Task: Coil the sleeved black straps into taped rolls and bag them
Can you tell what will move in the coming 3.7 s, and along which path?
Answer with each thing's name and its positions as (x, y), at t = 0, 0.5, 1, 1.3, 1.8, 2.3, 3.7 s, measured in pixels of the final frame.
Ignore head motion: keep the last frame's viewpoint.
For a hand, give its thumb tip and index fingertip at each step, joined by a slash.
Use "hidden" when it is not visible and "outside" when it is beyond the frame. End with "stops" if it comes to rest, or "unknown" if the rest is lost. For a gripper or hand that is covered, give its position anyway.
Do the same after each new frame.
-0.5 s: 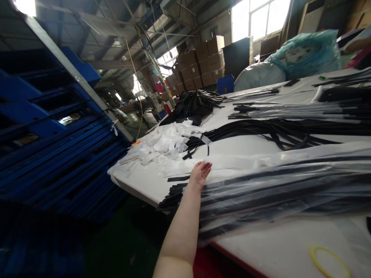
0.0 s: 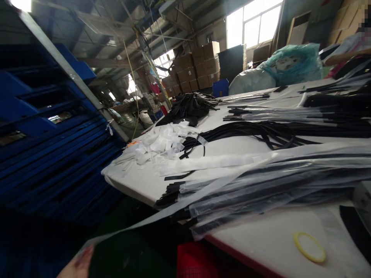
long clear plastic sleeve: (255, 195) (228, 255) outside outside outside outside hidden

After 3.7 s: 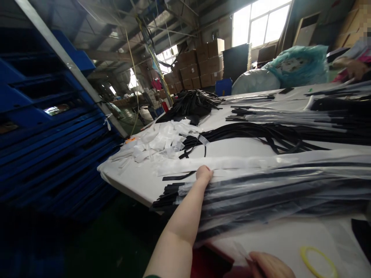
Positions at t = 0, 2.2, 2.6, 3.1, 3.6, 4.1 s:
long clear plastic sleeve: (278, 162) hidden outside outside outside outside

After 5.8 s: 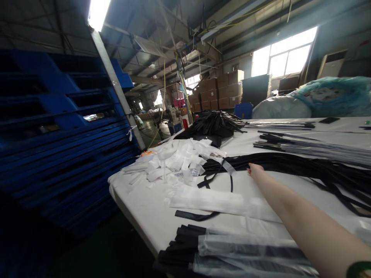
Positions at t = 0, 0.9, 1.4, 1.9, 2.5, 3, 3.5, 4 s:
pair of long black straps: (310, 168) (321, 174) (292, 166) (321, 174) hidden hidden outside outside
right hand: (250, 160)/(250, 162) (257, 154)/(254, 156) (243, 161)/(242, 162) (255, 145)/(254, 145) unknown

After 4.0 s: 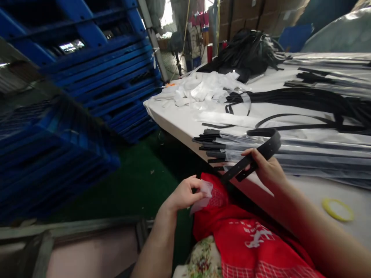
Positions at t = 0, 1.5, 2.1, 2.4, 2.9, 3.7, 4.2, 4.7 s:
long clear plastic sleeve: (201, 200) (216, 201) (212, 193) (213, 197) (214, 202) (222, 194) (223, 194) (220, 200)
long clear plastic sleeve: (198, 204) (212, 206) (211, 198) (217, 198) (219, 202) (222, 198) (222, 200) (219, 205)
pair of long black straps: (264, 126) (272, 124) (270, 129) (269, 129) (268, 128) (265, 124) (260, 125) (255, 133)
left hand: (209, 195)/(206, 198) (229, 194)/(227, 198) (227, 183)/(222, 186) (231, 188)/(226, 191) (232, 190)/(228, 196) (233, 186)/(229, 192) (229, 184)/(224, 171) (232, 180)/(229, 190)
right hand: (252, 150)/(242, 154) (242, 162)/(234, 166) (284, 159)/(257, 166) (284, 161)/(256, 165) (273, 166)/(251, 168) (237, 171)/(234, 170) (239, 155)/(233, 162) (230, 163)/(222, 167)

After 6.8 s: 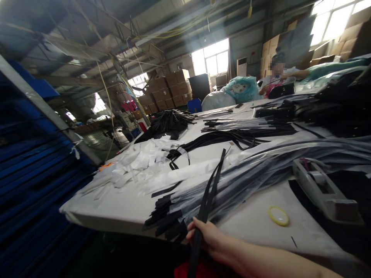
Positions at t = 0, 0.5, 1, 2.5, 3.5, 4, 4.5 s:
long clear plastic sleeve: hidden hidden hidden outside outside (224, 251) (237, 150)
long clear plastic sleeve: hidden hidden hidden outside outside (224, 256) (237, 152)
pair of long black straps: (198, 236) (197, 261) (195, 274) outside outside (224, 253) (234, 151)
right hand: (192, 215)/(188, 229) (193, 217)/(190, 220) (193, 220)/(188, 227) (151, 170)/(150, 183) outside unknown

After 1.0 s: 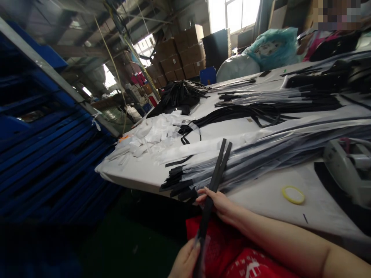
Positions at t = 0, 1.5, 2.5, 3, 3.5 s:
long clear plastic sleeve: hidden (173, 256) (187, 267) (232, 216) (257, 126)
long clear plastic sleeve: hidden (177, 257) (192, 268) (232, 220) (257, 128)
pair of long black straps: (204, 228) (171, 262) outside (232, 218) (253, 128)
right hand: (203, 189)/(198, 193) (163, 137)/(163, 153) outside unknown

